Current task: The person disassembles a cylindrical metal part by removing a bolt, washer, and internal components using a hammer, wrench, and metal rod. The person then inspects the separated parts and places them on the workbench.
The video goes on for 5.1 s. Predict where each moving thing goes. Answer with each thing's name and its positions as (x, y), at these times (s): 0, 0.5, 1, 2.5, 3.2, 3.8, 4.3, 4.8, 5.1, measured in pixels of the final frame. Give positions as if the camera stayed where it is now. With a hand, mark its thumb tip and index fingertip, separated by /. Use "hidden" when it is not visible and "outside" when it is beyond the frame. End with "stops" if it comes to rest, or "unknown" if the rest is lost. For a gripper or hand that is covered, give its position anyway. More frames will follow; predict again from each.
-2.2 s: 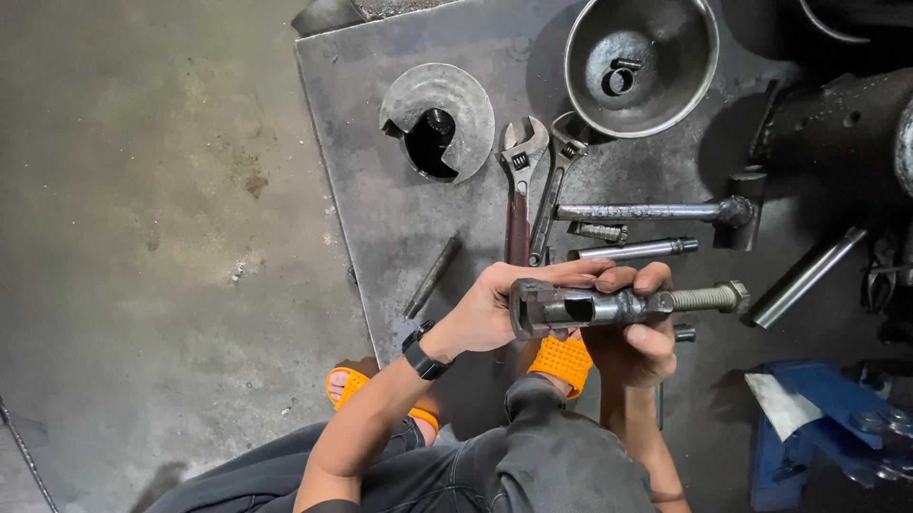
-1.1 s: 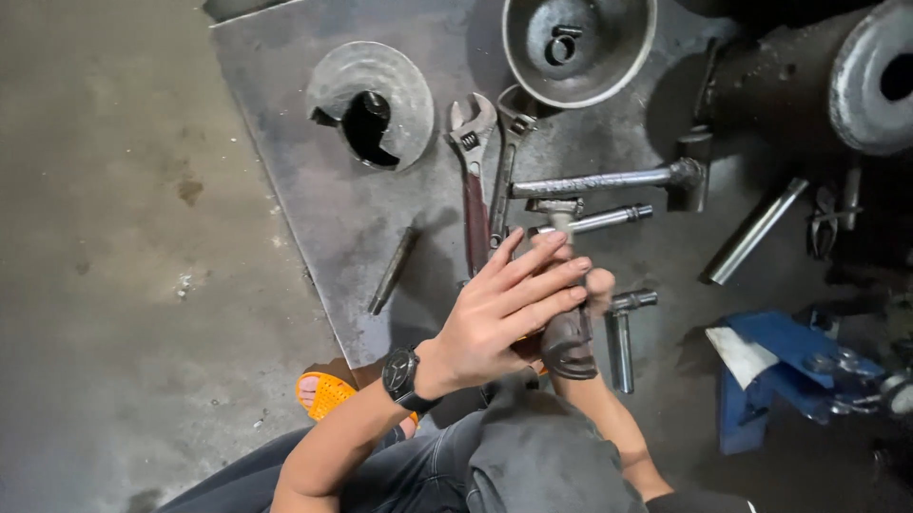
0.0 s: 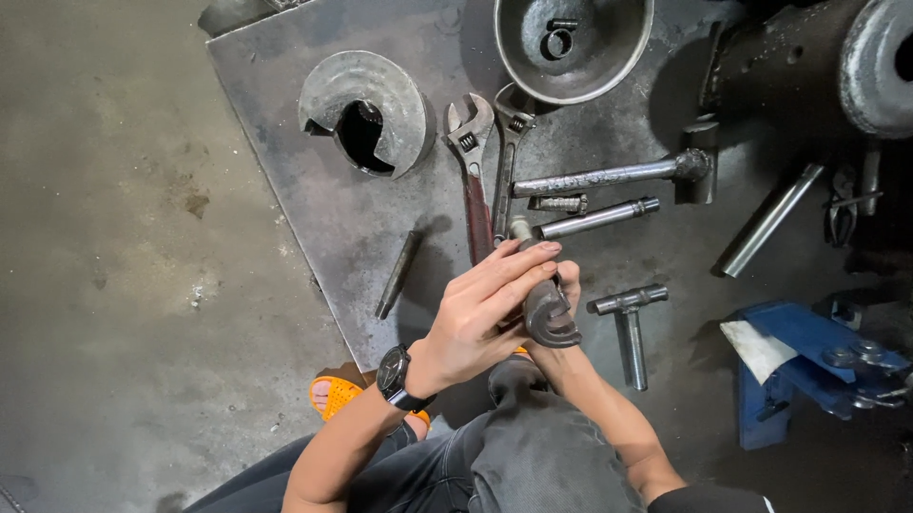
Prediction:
steel puller tool with threaded bolt: (544, 292) (631, 251) (641, 266) (639, 245) stops
small steel hammer: (632, 329) (632, 329) (632, 329) (621, 348) (353, 356) (390, 275) (383, 266) (380, 256) (387, 269)
slotted round metal plate: (362, 113) (362, 113) (362, 113) (365, 121) (399, 130) (393, 137) (392, 138) (388, 138) (397, 134)
left hand: (545, 296)/(559, 267) (270, 411)/(429, 201) (348, 380)/(461, 235) (363, 173)/(321, 119) (347, 188)/(339, 159) (315, 141)/(315, 105) (322, 141)/(323, 105) (312, 138)/(318, 103) (332, 144)/(325, 107)
right hand: (619, 259)/(580, 239) (664, 245)/(638, 216) (643, 257)/(642, 265) (629, 361)/(649, 354) (443, 296)/(437, 282) (429, 218)/(431, 229) (427, 229)/(431, 235) (423, 228)/(402, 236) (425, 258)/(404, 263)

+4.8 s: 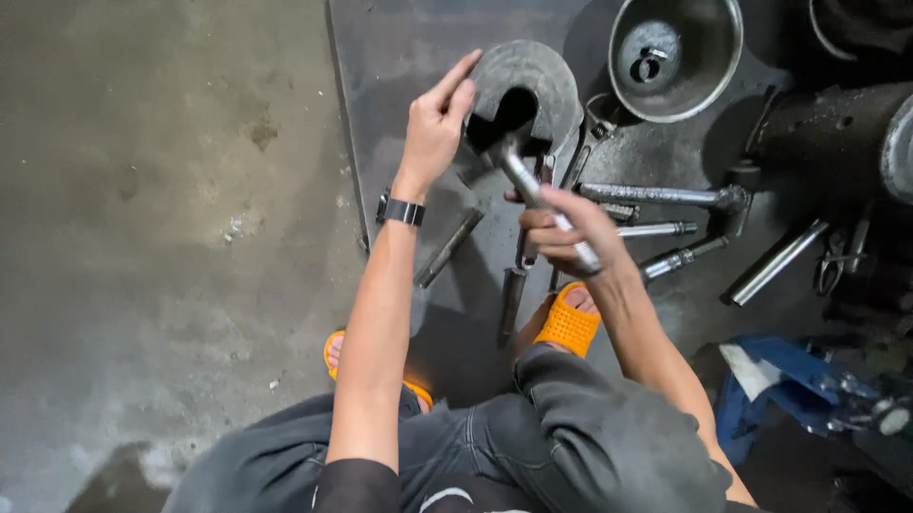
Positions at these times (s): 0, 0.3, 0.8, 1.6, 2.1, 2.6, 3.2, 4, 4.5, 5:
small steel hammer: (535, 197) (536, 211) (676, 341) (645, 367) stops
slotted round metal plate: (521, 101) (528, 100) (531, 117) (511, 117) (494, 125) (413, 200) (426, 192) (365, 226) stops
crankshaft half with bearing and gear: (516, 78) (516, 78) (516, 78) (516, 78) (516, 78) (504, 95) (498, 93) (419, 237) (395, 280) (404, 283)
left hand: (470, 79)/(482, 48) (479, 91)/(484, 54) (533, 127)/(527, 79) (505, 131)/(492, 91) (468, 124)/(475, 56) (397, 199)/(391, 181) (416, 191)/(409, 162) (397, 289)/(408, 188) (413, 365)/(321, 230) (426, 364)/(338, 238)
right hand: (538, 191)/(510, 195) (540, 217)/(510, 220) (657, 360)/(672, 342) (652, 391)/(665, 391) (621, 183)/(620, 175) (497, 92)/(518, 88) (517, 87)/(519, 90) (494, 234)/(488, 201) (447, 305)/(441, 213) (451, 302)/(441, 227)

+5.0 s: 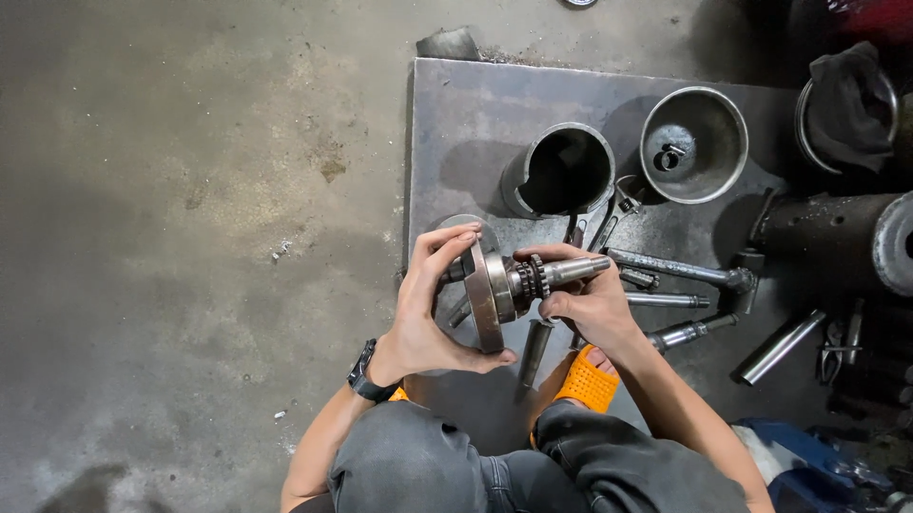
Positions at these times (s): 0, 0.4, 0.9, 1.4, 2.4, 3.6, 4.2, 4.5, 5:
crankshaft half with bearing and gear: (511, 282) (507, 280) (505, 269) (505, 260) (487, 260) (445, 266) (451, 286) (448, 271) (449, 268)
left hand: (522, 358)/(470, 232) (515, 358)/(464, 225) (472, 305)/(488, 234) (435, 248)/(503, 247) (412, 227)/(530, 261) (374, 239)/(505, 261) (380, 241)/(512, 274) (380, 242)/(510, 270) (381, 244)/(509, 266)
right hand: (538, 311)/(524, 251) (525, 314)/(520, 251) (537, 278)/(536, 259) (547, 250)/(540, 249) (542, 244)/(528, 242) (560, 274)/(542, 265) (557, 277)/(541, 266) stops

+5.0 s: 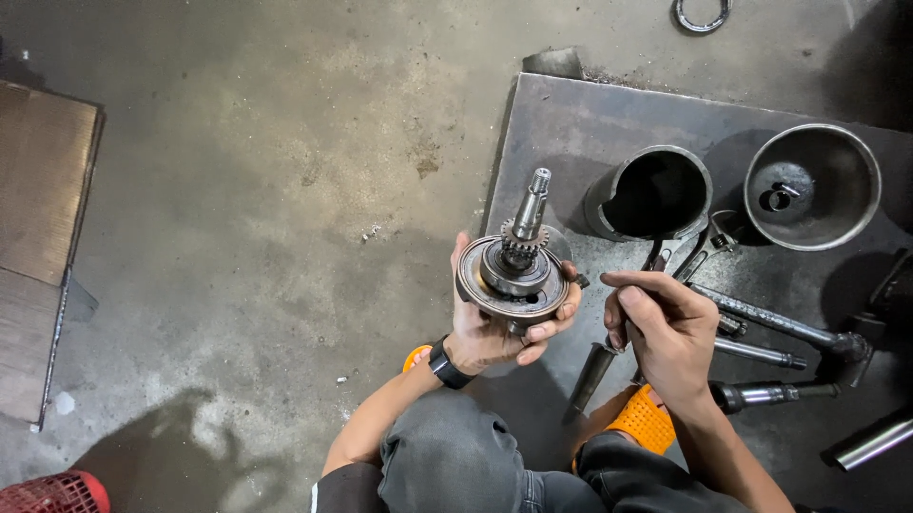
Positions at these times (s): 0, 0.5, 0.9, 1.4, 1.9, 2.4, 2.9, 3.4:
slotted round metal plate: (551, 255) (551, 255) (551, 255) (551, 255) (551, 255) (551, 255) (551, 255) (517, 255)
crankshaft half with bearing and gear: (515, 264) (515, 264) (518, 264) (424, 244) (416, 257) (425, 257) stops
left hand: (458, 230)/(574, 269) (457, 230)/(574, 269) (460, 231)/(576, 269) (448, 267)/(400, 231) (440, 274)/(392, 243) (448, 276)/(403, 233) (477, 241)/(477, 205) (505, 293)/(507, 271)
right hand: (624, 291)/(607, 280) (625, 291)/(608, 279) (626, 292)/(610, 280) (673, 295)/(656, 282) (645, 263)/(632, 254) (664, 364)/(657, 361) (645, 310)/(640, 300) (535, 234)/(536, 222)

